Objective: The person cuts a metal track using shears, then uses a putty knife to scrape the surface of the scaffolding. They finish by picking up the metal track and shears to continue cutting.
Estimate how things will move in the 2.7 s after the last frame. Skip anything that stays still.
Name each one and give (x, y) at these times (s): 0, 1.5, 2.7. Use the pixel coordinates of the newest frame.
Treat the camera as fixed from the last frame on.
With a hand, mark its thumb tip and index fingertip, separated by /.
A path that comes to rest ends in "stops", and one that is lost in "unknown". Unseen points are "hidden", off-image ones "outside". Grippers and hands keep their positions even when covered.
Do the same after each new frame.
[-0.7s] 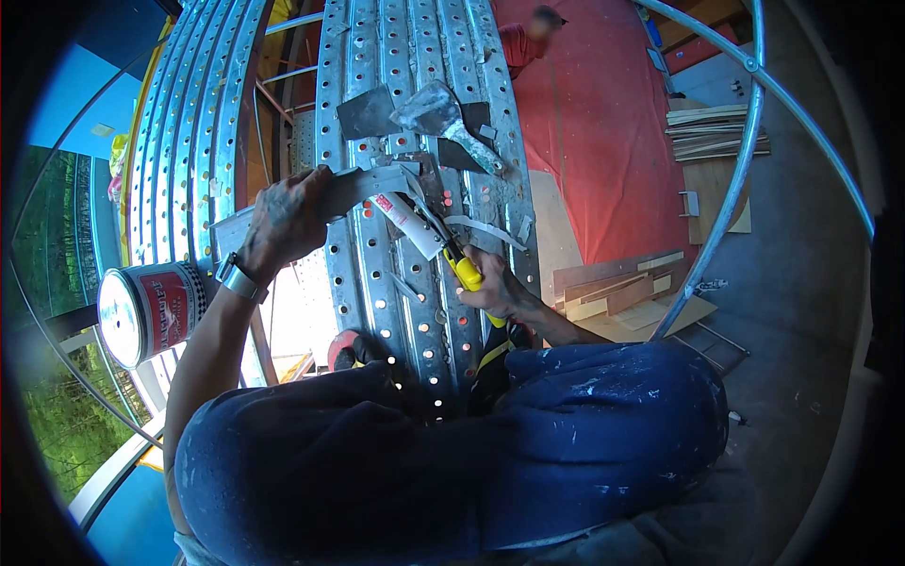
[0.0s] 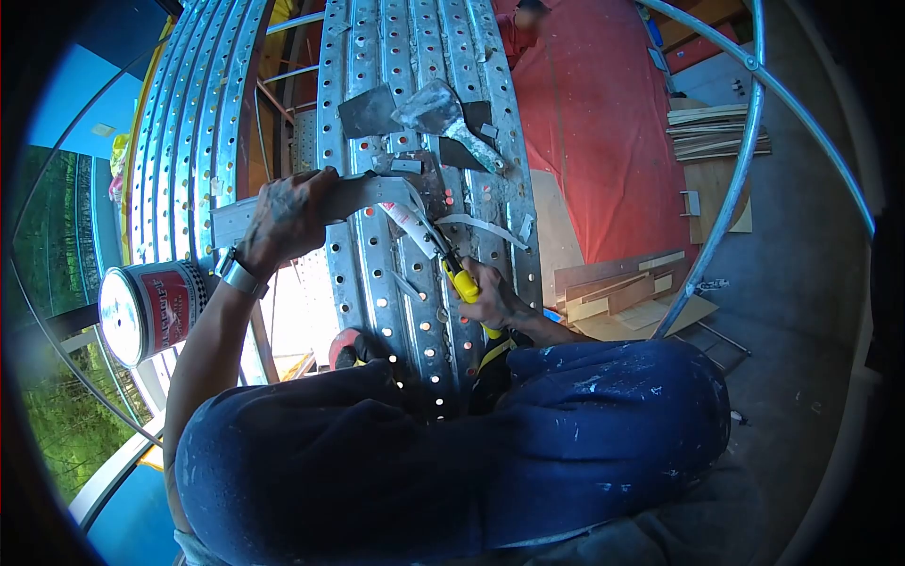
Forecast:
right hand: (464, 303)/(461, 284) (468, 314)/(460, 295) (469, 324)/(452, 301)

